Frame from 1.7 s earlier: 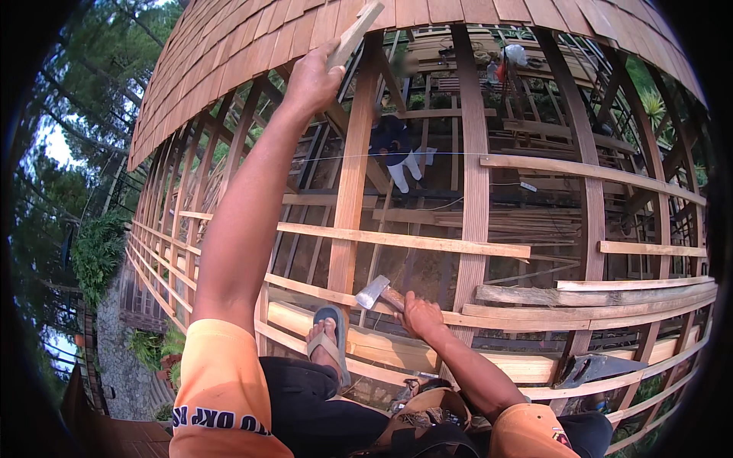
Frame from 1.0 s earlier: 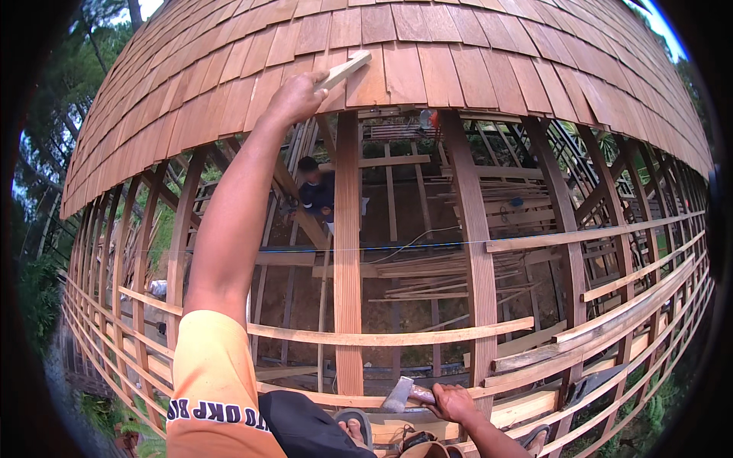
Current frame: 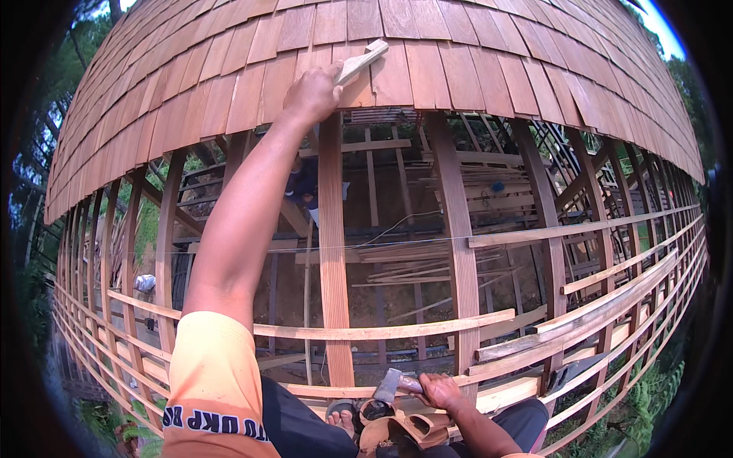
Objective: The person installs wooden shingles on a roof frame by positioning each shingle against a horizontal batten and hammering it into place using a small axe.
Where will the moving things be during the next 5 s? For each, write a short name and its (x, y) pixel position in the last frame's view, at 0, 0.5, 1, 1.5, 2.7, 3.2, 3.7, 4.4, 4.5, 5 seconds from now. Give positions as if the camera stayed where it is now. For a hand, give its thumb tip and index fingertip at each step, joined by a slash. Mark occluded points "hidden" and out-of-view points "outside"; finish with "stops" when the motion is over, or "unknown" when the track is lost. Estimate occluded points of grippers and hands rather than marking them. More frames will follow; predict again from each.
small axe with wooden handle: (400, 382) (396, 378) (427, 360) (422, 359) (428, 370) (401, 373) (386, 355) (379, 356) (380, 356) (385, 368)
short notched wooden block: (357, 63) (250, 329) (215, 383) (196, 394) (173, 388) hidden hidden hidden hidden hidden
left hand: (333, 86)/(335, 67) (267, 353)/(265, 354) (233, 387)/(226, 387) (211, 391)/(206, 399) (184, 390)/(176, 394) (228, 345)/(225, 323) (367, 452)/(368, 448) (397, 453)/(399, 451) outside/(395, 456) (327, 319)/(323, 324)
right hand: (414, 394)/(425, 383) (415, 392)/(425, 380) (436, 386)/(447, 371) (429, 386)/(444, 367) (434, 391)/(446, 369) (416, 392)/(428, 374) (401, 384)/(409, 365) (394, 381)/(402, 360) (396, 381)/(402, 360) (404, 387)/(413, 370)

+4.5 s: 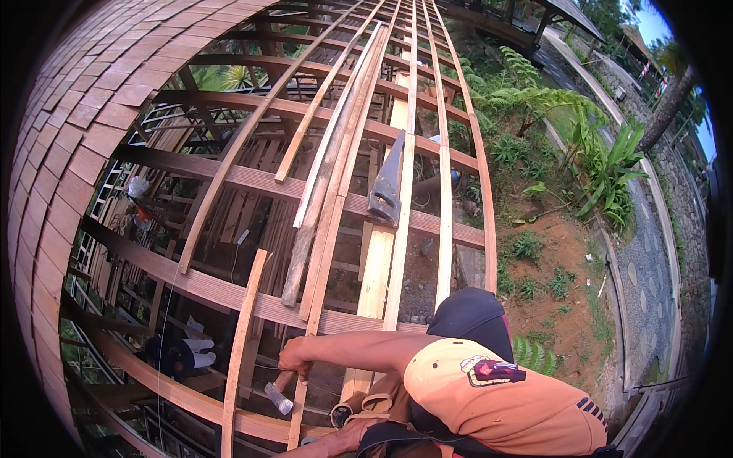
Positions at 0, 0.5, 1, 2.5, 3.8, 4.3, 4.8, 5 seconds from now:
small axe with wooden handle: (278, 390) (285, 393) (278, 373) (198, 377) (170, 327) (240, 279) (205, 273) (182, 265)
long thin wooden batten: (235, 366) (235, 366) (235, 366) (185, 406) (173, 408) (175, 407) (176, 403) (178, 401)
left hand: (382, 426)/(384, 421) (190, 431)/(198, 435) outside outside (146, 397)/(148, 394) (175, 277)/(175, 277) (179, 278)/(178, 278) (183, 278)/(180, 278)
right hand: (310, 385)/(294, 369) (313, 383)/(298, 368) (294, 362)/(279, 354) (213, 365)/(204, 356) (187, 348)/(178, 334) (240, 296)/(243, 290) (220, 294)/(211, 275) (201, 282)/(186, 262)

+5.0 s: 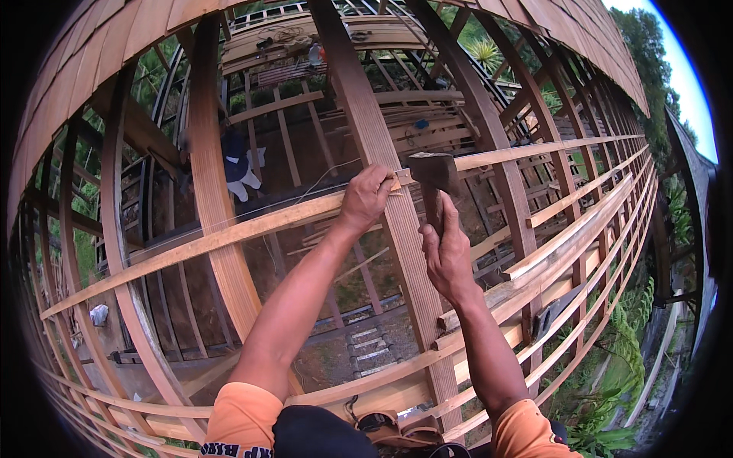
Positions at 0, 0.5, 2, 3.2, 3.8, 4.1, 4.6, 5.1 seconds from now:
small axe with wooden handle: (432, 189) (420, 185) (442, 168) (426, 176) (431, 181) (430, 180) (438, 182) (426, 167)
long thin wooden batten: (212, 242) (212, 246) (194, 252) (215, 259) stops
left hand: (391, 181)/(388, 176) (390, 186)/(389, 180) (104, 292)/(117, 294) (106, 290)/(114, 293) stops
right hand: (428, 226)/(440, 193) (425, 222)/(432, 195) (409, 179)/(420, 181) (403, 189)/(416, 192) (401, 192)/(413, 197) (402, 190)/(414, 196) (407, 192)/(417, 197) (392, 185)/(402, 181)

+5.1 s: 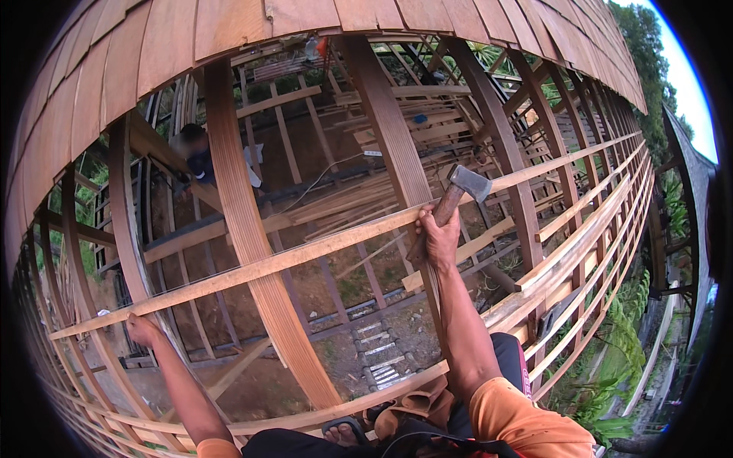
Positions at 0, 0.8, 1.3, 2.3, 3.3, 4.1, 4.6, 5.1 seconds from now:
small axe with wooden handle: (456, 194) (457, 193) (449, 192) (451, 230) (520, 257) (507, 282) (498, 231) (441, 201)
left hand: (128, 312)/(132, 314) (127, 312)/(130, 313) (126, 309)/(124, 315) (365, 217)/(400, 192) (364, 220)/(397, 196) (361, 223)/(393, 197) (364, 222)/(395, 195) (367, 218)/(397, 191)
right hand: (424, 210)/(433, 206) (427, 211)/(434, 206) (423, 208)/(431, 205) (448, 250)/(458, 235) (479, 256)/(486, 241) (471, 263)/(480, 247) (468, 250)/(480, 226) (457, 229)/(458, 209)

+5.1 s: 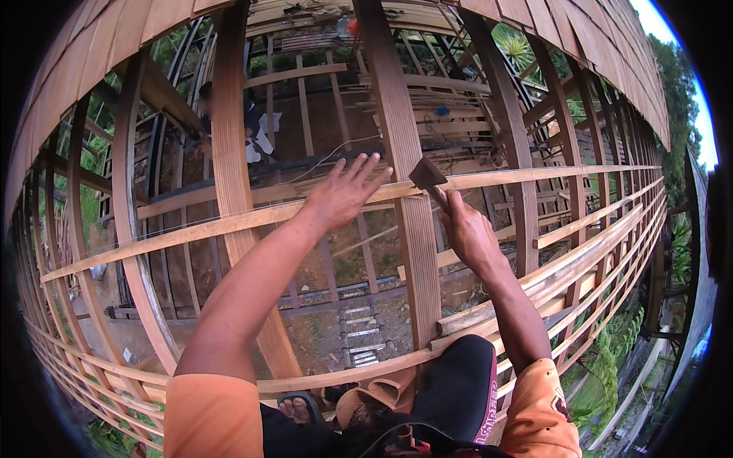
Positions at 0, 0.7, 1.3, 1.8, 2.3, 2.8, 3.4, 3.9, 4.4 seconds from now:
small axe with wooden handle: (433, 185) (471, 200) (452, 203) (448, 190) (448, 189) (440, 212) (451, 202) (493, 234) (468, 203)
left hand: (355, 193)/(390, 169) (355, 221)/(357, 172) (168, 242)/(184, 233) (182, 234)/(196, 226) (187, 230)/(204, 222) (191, 225)/(202, 226) (189, 225)/(205, 223) stops
right hand: (447, 217)/(450, 196) (449, 234)/(462, 223) (421, 209)/(429, 200) (413, 198)/(418, 192) (413, 198)/(418, 190) (438, 233)/(450, 220) (439, 227)/(449, 213) (442, 226)/(456, 204) (446, 221)/(456, 203)

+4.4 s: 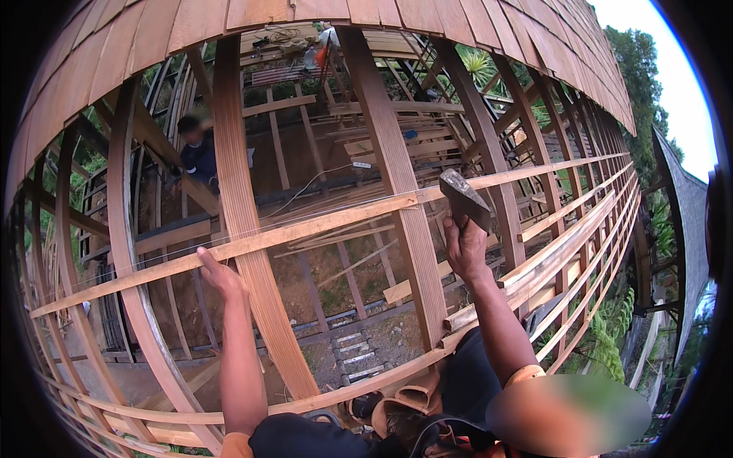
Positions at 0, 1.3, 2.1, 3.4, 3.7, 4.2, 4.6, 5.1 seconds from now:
small axe with wooden handle: (463, 204) (417, 180) (463, 255) (434, 232) (490, 301) (431, 222) (427, 215) (436, 240)
left hand: (196, 251)/(208, 248) (375, 246)/(368, 183) (349, 213)/(379, 187) (357, 214)/(380, 187) (350, 215)/(373, 187) (356, 213)/(380, 187) (357, 213)/(380, 188) (353, 210)/(372, 183)
right hand: (446, 222)/(452, 205) (433, 197)/(434, 185) (443, 240)/(449, 225) (437, 244)/(443, 233) (449, 263)/(457, 249) (437, 236)/(442, 226) (436, 230)/(443, 222) (427, 258)/(436, 260)

